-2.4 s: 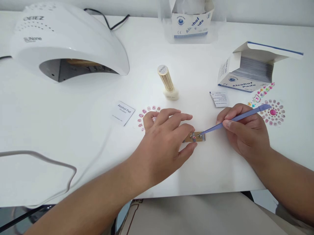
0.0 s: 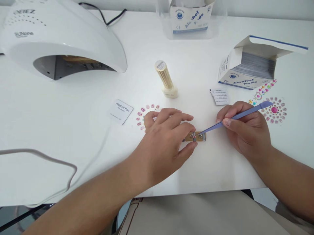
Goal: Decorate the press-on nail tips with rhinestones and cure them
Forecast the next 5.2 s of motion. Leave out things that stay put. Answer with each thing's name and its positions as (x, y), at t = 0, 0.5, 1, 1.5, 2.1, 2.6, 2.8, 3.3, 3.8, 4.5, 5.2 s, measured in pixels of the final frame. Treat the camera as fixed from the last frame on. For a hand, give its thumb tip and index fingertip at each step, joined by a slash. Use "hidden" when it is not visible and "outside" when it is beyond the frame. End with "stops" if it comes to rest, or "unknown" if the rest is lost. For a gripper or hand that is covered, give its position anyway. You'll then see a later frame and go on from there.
purple tweezers: (237, 117) (238, 118) (238, 118) (237, 117) (241, 117) (259, 120) (274, 136) (248, 146) (132, 145) (145, 149) (146, 148)
left hand: (190, 138)/(192, 138) (190, 139)/(192, 139) (191, 139)/(192, 139) (191, 138)/(192, 139) (191, 139)/(191, 139) (186, 139)/(193, 127) (187, 143)/(195, 131) (242, 207)/(226, 198) (184, 149)/(185, 155) (183, 140)/(185, 145) (184, 139)/(188, 144)
right hand: (222, 120)/(229, 119) (223, 121)/(230, 120) (223, 120)/(230, 119) (221, 121)/(230, 120) (229, 118)/(233, 116) (252, 121)/(248, 114) (262, 137)/(265, 119) (221, 153)/(213, 166) (206, 147)/(205, 128) (192, 148)/(193, 131) (192, 143)/(195, 137)

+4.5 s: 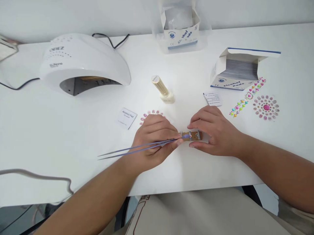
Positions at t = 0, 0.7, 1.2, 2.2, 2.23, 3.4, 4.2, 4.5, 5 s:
purple tweezers: (146, 147) (147, 146) (150, 148) (164, 146) (164, 146) (155, 137) (151, 141) (147, 139) (113, 134)
left hand: (179, 139)/(181, 142) (181, 138)/(183, 141) (185, 139)/(185, 141) (191, 138)/(189, 142) (191, 138)/(189, 142) (188, 136)/(186, 141) (185, 138)/(185, 142) (182, 135)/(182, 139) (173, 131)/(174, 137)
right hand: (188, 146)/(189, 131) (188, 142)/(192, 137) (189, 141)/(193, 138) (189, 139)/(195, 137) (190, 139)/(195, 138) (189, 141)/(194, 138) (189, 140)/(195, 138) (189, 142)/(194, 139) (188, 146)/(192, 135)

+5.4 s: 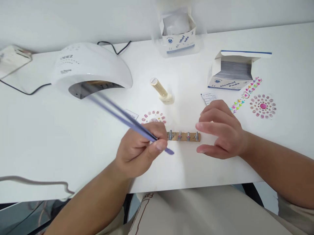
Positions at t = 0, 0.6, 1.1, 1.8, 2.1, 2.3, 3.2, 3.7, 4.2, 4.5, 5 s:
purple tweezers: (129, 121) (198, 157) (255, 110) (250, 112) (249, 112) (250, 111) (273, 113) (274, 136) (254, 162) (253, 169) (266, 163)
clear sheet of pink rhinestones: (154, 122) (154, 122) (154, 122) (138, 141) (141, 157) (145, 176) (170, 126) (187, 123) (183, 129) (183, 129) (181, 136)
left hand: (165, 142)/(161, 152) (188, 169)/(173, 177) (142, 138)/(146, 125) (138, 162)/(135, 150) (144, 181)/(141, 169) (141, 188)/(145, 183) (148, 132)/(166, 132) (168, 149)/(185, 127) (176, 132)/(160, 99) (182, 136)/(175, 123) (178, 139)/(178, 138)
right hand: (196, 151)/(191, 133) (198, 134)/(196, 139) (228, 108)/(214, 101) (225, 111)/(212, 102) (226, 111)/(211, 103) (227, 111)/(212, 103) (262, 116)/(245, 109) (260, 144)/(235, 138) (234, 172)/(210, 162) (233, 181)/(204, 171) (239, 171)/(219, 158)

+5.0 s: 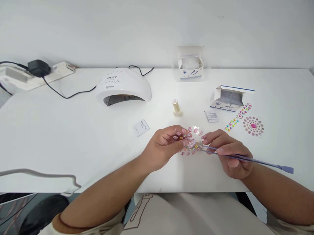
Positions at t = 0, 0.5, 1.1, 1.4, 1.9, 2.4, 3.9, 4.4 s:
purple tweezers: (245, 159) (247, 159) (244, 157) (242, 155) (239, 153) (238, 150) (236, 147) (236, 148)
clear sheet of pink rhinestones: (191, 141) (192, 148) (192, 150) stops
left hand: (189, 142)/(189, 142) (193, 145)/(191, 151) (190, 147)/(190, 153) (190, 148)/(191, 155) (189, 149)/(193, 154) stops
right hand: (231, 167)/(217, 155) (231, 166)/(218, 154) (230, 164)/(216, 153) (230, 164)/(215, 153) (233, 162)/(216, 153) (234, 159)/(215, 151) (237, 156)/(216, 150) (237, 157)/(214, 151)

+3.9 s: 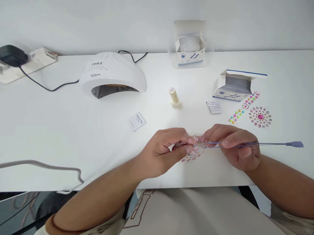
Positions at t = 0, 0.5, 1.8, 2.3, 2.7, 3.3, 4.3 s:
purple tweezers: (249, 144) (248, 145) (251, 149) (253, 150) (253, 154) (250, 146) (249, 143)
clear sheet of pink rhinestones: (193, 148) (193, 149) (193, 146) (192, 149) (190, 153) (190, 156) (191, 159)
left hand: (190, 147)/(197, 150) (191, 146)/(196, 152) (189, 144)/(195, 148) (189, 147)/(195, 153) (190, 149)/(193, 156) (190, 151)/(192, 159) (192, 152)/(193, 161)
right hand: (249, 154)/(224, 148) (249, 155)/(221, 149) (247, 160)/(220, 154) (248, 163)/(222, 158) (248, 168)/(222, 162) (248, 159)/(219, 159) (249, 157)/(220, 159)

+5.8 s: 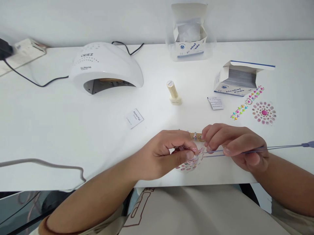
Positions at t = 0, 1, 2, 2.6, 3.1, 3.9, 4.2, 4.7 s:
purple tweezers: (259, 149) (254, 140) (255, 146) (257, 138) (253, 127) (250, 116) (224, 103) (217, 100)
clear sheet of pink rhinestones: (191, 158) (193, 158) (193, 156) (188, 151) (155, 128) (158, 131) (152, 127) (152, 127)
left hand: (194, 152)/(195, 160) (192, 151)/(195, 159) (193, 146)/(194, 154) (187, 139)/(191, 144) (149, 119)/(148, 120) (171, 135)/(171, 122) (194, 142)/(198, 134) (199, 140)/(199, 137)
right hand: (259, 164)/(226, 165) (247, 150)/(220, 149) (239, 157)/(228, 156) (246, 142)/(233, 148) (244, 127)/(238, 130) (234, 120)/(228, 124) (216, 110)/(212, 117) (208, 111)/(208, 118)

